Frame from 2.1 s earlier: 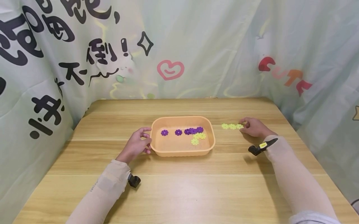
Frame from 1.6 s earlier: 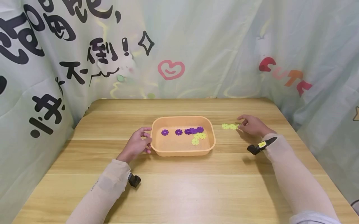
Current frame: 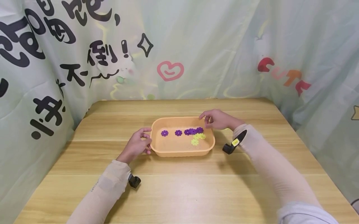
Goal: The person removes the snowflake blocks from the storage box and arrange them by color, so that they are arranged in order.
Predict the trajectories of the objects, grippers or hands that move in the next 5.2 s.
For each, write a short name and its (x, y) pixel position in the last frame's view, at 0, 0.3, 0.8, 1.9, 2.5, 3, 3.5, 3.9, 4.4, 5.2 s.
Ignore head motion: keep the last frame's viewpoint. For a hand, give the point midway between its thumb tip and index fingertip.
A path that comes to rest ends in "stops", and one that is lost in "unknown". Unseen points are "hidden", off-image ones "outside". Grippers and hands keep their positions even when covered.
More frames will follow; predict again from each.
yellow snowflake block: (195, 142) (195, 142) (195, 142) (187, 140) (184, 137) (185, 138) (187, 133) (187, 129) (190, 128) (196, 124)
right hand: (205, 124) (199, 128) (195, 137) (189, 139) (186, 139) (188, 140) (189, 137) (187, 135) (190, 134) (197, 126)

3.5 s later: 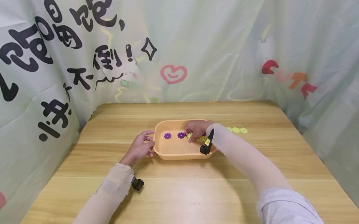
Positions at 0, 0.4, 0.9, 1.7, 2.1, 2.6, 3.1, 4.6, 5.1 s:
yellow snowflake block: (190, 136) (190, 132) (193, 131) (199, 127) (204, 125) (212, 122) (222, 122) (248, 125) (251, 128)
right hand: (191, 140) (190, 138) (193, 136) (200, 129) (206, 126) (213, 124) (224, 123) (251, 126) (255, 128)

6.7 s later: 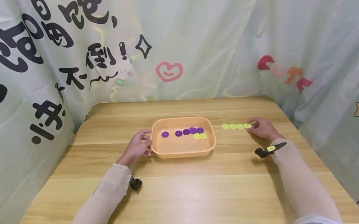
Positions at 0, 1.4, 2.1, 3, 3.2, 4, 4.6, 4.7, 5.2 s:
right hand: (251, 126) (233, 118) (215, 123) (197, 132) (197, 134) (198, 139) (192, 137) (193, 137) (194, 140)

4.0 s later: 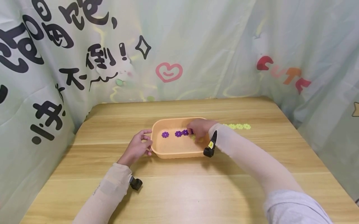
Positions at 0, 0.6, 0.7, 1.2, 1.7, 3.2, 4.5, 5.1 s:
yellow snowflake block: (194, 138) (192, 140) (192, 140) (190, 138) (187, 138) (198, 121) (231, 120) (244, 120)
right hand: (197, 139) (192, 137) (192, 137) (193, 140) (191, 138) (199, 124) (233, 121) (247, 121)

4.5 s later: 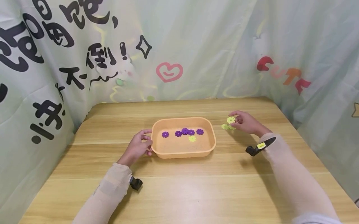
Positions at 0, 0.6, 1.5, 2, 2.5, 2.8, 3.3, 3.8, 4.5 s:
yellow snowflake block: (231, 120) (244, 120) (254, 124) (254, 125) (254, 125) (254, 126) hidden hidden (254, 126)
right hand: (233, 121) (247, 121) (259, 124) (258, 125) (258, 126) (258, 126) (249, 121) (233, 119) (210, 122)

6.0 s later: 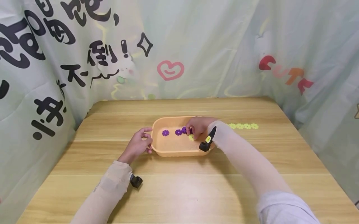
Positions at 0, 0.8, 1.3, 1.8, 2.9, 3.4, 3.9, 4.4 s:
yellow snowflake block: (192, 138) (191, 137) (193, 137) (191, 135) (204, 124) (216, 120) (227, 120) (236, 120)
right hand: (195, 138) (195, 139) (197, 139) (195, 136) (205, 126) (216, 121) (228, 122) (238, 121)

